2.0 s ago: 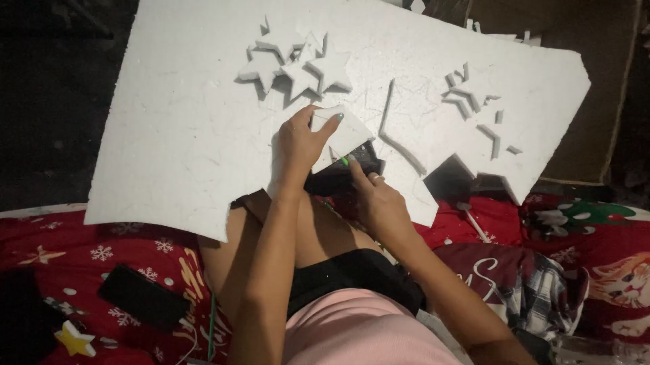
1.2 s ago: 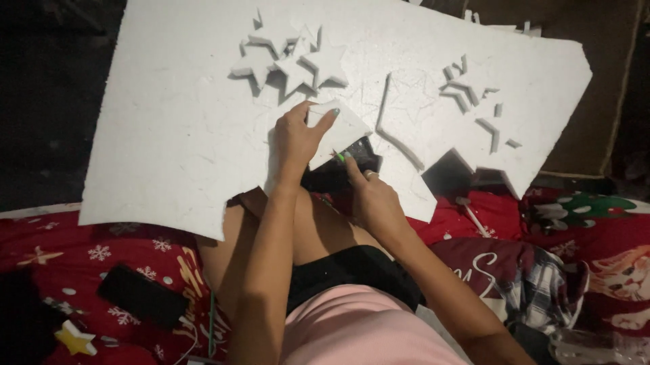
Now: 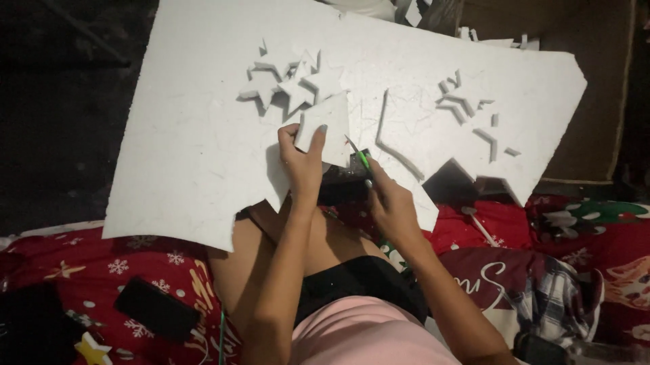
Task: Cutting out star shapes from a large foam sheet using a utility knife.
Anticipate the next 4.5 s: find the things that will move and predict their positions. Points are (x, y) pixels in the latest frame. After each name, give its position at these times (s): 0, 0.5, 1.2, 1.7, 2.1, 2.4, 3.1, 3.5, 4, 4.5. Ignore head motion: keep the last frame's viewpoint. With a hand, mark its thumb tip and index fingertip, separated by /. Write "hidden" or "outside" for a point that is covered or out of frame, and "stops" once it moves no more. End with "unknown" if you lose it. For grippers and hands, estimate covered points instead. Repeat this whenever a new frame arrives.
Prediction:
green utility knife: (363, 159) (351, 167) (347, 167) (343, 165) (342, 169) (342, 173) (339, 175) (365, 177) (349, 168) (350, 168)
left hand: (321, 129)/(303, 131) (322, 130)/(311, 133) (321, 131)/(312, 132) (324, 131)/(314, 132) (324, 130)/(315, 131) (323, 130)/(314, 131) (326, 130)/(315, 131) (318, 129)/(316, 134) (323, 132)/(317, 139) (324, 131)/(319, 139)
right hand: (369, 193)/(366, 156) (357, 199)/(353, 167) (353, 192)/(348, 165) (350, 189)/(345, 164) (347, 191)/(343, 165) (347, 194)/(342, 168) (346, 196)/(340, 168) (380, 211)/(373, 177) (361, 195)/(355, 170) (363, 193)/(356, 168)

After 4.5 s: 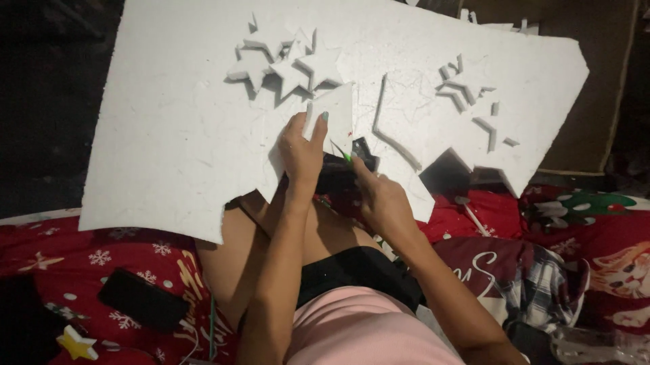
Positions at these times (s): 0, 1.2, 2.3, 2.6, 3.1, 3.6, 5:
green utility knife: (347, 158) (358, 167) (368, 131) (354, 149) (351, 150) stops
white foam star piece: (333, 118) (328, 113) (319, 106) (327, 109) (322, 115) stops
small foam offcut with red mark: hidden (357, 152) (361, 105) stops
left hand: (320, 118)/(315, 127) (316, 111)/(311, 124) (327, 123)/(316, 137) (334, 131)/(315, 148) (330, 130)/(315, 144) stops
right hand: (361, 185)/(354, 158) (371, 203)/(363, 170) (368, 151)/(365, 125) (356, 172)/(350, 148) (352, 176)/(347, 149) stops

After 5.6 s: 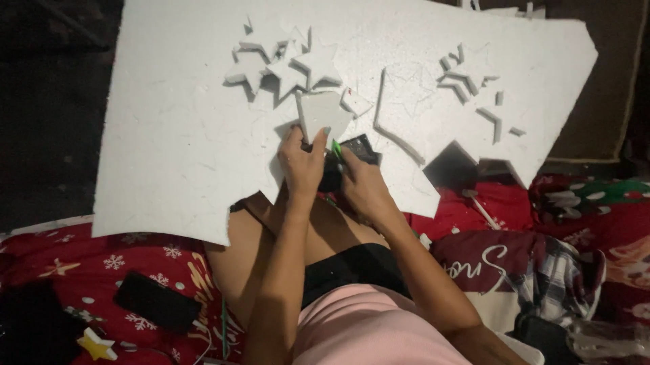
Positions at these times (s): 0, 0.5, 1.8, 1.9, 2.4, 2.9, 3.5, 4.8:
green utility knife: (337, 148) (341, 157) (316, 126) (319, 132) (315, 132) stops
white foam star piece: (323, 116) (319, 113) (268, 120) (268, 124) (304, 127) (342, 128) (349, 161) (357, 136)
left hand: (327, 127)/(314, 141) (325, 126)/(310, 141) (277, 131)/(269, 130) (279, 135)/(274, 135) (308, 130)/(310, 131) (350, 145)/(335, 129) (340, 135)/(340, 141) (309, 133)/(320, 123)
right hand: (342, 172)/(333, 149) (341, 179)/(334, 153) (330, 134)/(318, 119) (334, 119)/(321, 100) (330, 138)/(333, 113) (359, 131)/(366, 111) (355, 153)/(356, 136) (365, 128)/(375, 120)

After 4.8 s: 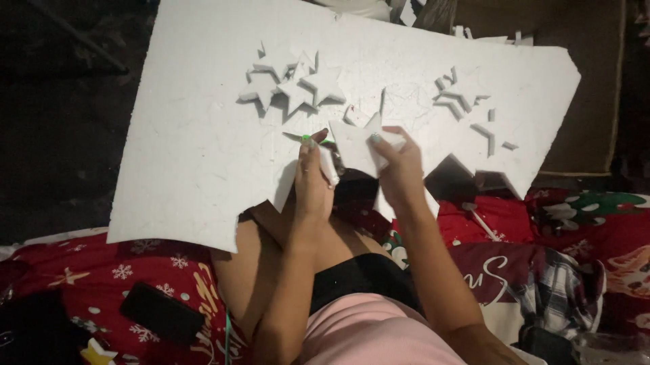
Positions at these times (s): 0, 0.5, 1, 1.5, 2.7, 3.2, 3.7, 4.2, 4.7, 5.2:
green utility knife: (310, 139) (310, 139) (310, 139) (310, 139) (310, 139) (310, 139) (333, 130) (361, 116) (495, 65) (396, 151)
white foam star piece: (360, 144) (355, 146) (365, 128) (377, 117) (279, 67) stops
white foam piece with traced star outline: (408, 114) (408, 114) (408, 114) (408, 114) (408, 114) (408, 114) (408, 114) (408, 114) (433, 97) (344, 135)
bunch of white foam scraps: (328, 166) (326, 173) (326, 153) (311, 156) (396, 106) outside hidden hidden hidden hidden
left hand: (315, 141)/(325, 133) (342, 141)/(336, 137) (348, 146)/(335, 146) (324, 156)/(310, 145) (355, 119)/(356, 105) (327, 155)/(326, 138) (290, 142)/(287, 131) (345, 165)/(348, 156) (433, 140)/(418, 100) (334, 182)/(322, 134)
right hand: (367, 136)/(375, 130) (371, 136)/(376, 133) (371, 122)/(382, 122) (389, 111)/(396, 119) (378, 123)/(412, 97) (485, 39)/(486, 12) (349, 146)/(341, 136) (371, 141)/(371, 106) (465, 92)/(484, 59) (393, 178)/(388, 165)

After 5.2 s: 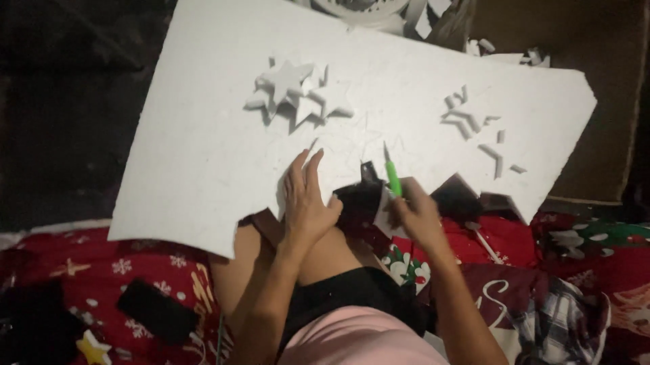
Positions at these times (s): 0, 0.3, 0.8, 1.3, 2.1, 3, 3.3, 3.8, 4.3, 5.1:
green utility knife: (392, 176) (374, 187) (389, 193) (369, 193) (358, 189) (357, 199) (355, 195) (353, 195) (378, 210) (366, 204)
white foam piece with traced star outline: (335, 167) (335, 175) (337, 198) (344, 206) (333, 213) (337, 209) (334, 210) (332, 211) (333, 215) (329, 200)
left hand: (331, 199)/(322, 151) (347, 199)/(333, 150) (346, 180)/(330, 151) (345, 178)/(339, 162) (342, 178)/(338, 164) (342, 176)/(336, 163) (343, 177)/(337, 164) (343, 178)/(337, 164) (344, 180)/(339, 164) (352, 170)/(346, 151)
right hand: (392, 198)/(388, 184) (368, 207)/(370, 183) (384, 207)/(381, 194) (368, 208)/(366, 193) (355, 214)/(356, 181) (358, 223)/(359, 195) (354, 218)/(355, 193) (356, 222)/(355, 194) (383, 237)/(384, 202) (378, 225)/(372, 199)

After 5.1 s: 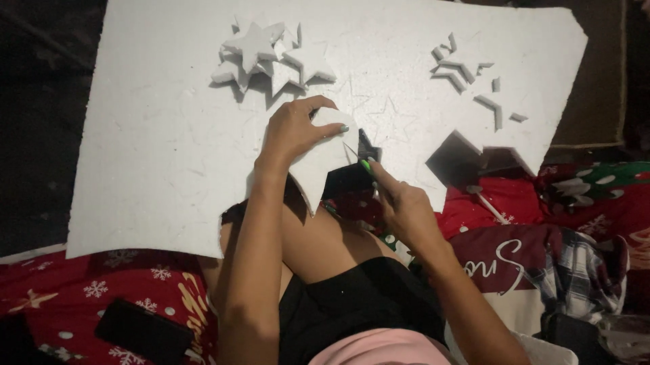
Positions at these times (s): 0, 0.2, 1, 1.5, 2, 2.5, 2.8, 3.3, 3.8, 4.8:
green utility knife: (366, 165) (363, 163) (360, 164) (361, 165) (371, 174) (374, 176) (365, 172) (355, 167) (357, 169) (362, 167)
left hand: (344, 130)/(333, 110) (344, 131)/(334, 112) (343, 129)/(334, 112) (343, 132)/(335, 115) (344, 133)/(335, 115) (355, 135)/(351, 113) (362, 131)/(354, 109) stops
right hand: (380, 191)/(369, 163) (377, 191)/(368, 164) (374, 188)/(366, 165) (375, 189)/(366, 168) (392, 209)/(376, 177) (402, 209)/(383, 179) (392, 204)/(373, 171) (374, 192)/(359, 170) (375, 195)/(364, 172) (391, 194)/(369, 166)

